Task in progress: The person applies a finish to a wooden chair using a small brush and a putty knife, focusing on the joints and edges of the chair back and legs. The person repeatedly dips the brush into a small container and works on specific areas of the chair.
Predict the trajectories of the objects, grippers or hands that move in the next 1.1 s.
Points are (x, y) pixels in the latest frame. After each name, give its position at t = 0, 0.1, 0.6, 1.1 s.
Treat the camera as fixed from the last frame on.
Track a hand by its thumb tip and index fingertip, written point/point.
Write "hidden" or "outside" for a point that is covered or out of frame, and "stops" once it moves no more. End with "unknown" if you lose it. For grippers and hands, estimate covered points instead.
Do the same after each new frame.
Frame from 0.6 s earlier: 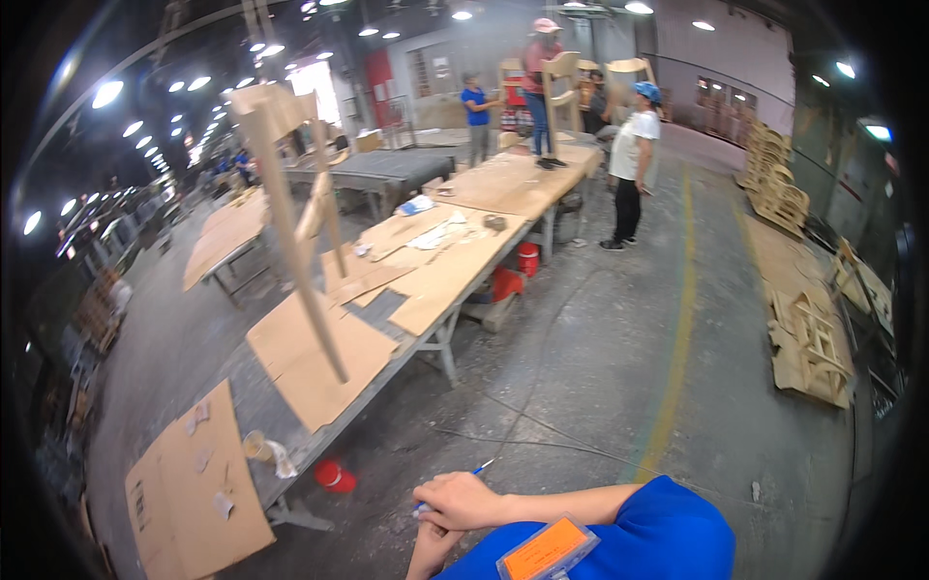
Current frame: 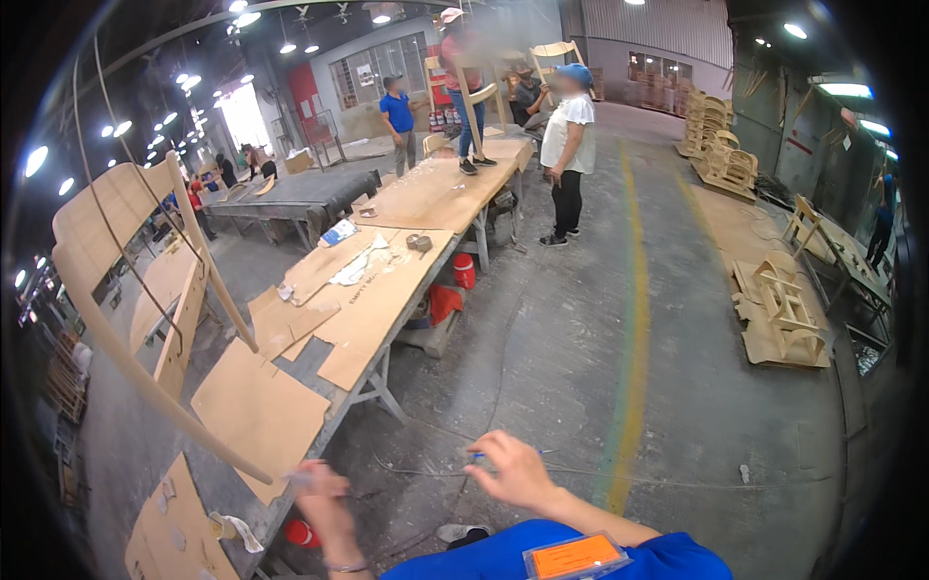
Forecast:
small blue-handled brush: (476, 455) (487, 423) (441, 331) hidden
small metal putty knife: (299, 478) (208, 481) (187, 466) (282, 389)
left hand: (314, 468)/(316, 466) (209, 457)/(209, 450) (186, 450)/(186, 438) (293, 377)/(295, 373)
right hand: (471, 467)/(474, 452) (483, 426)/(485, 417) (436, 331)/(434, 334) (368, 266)/(367, 267)

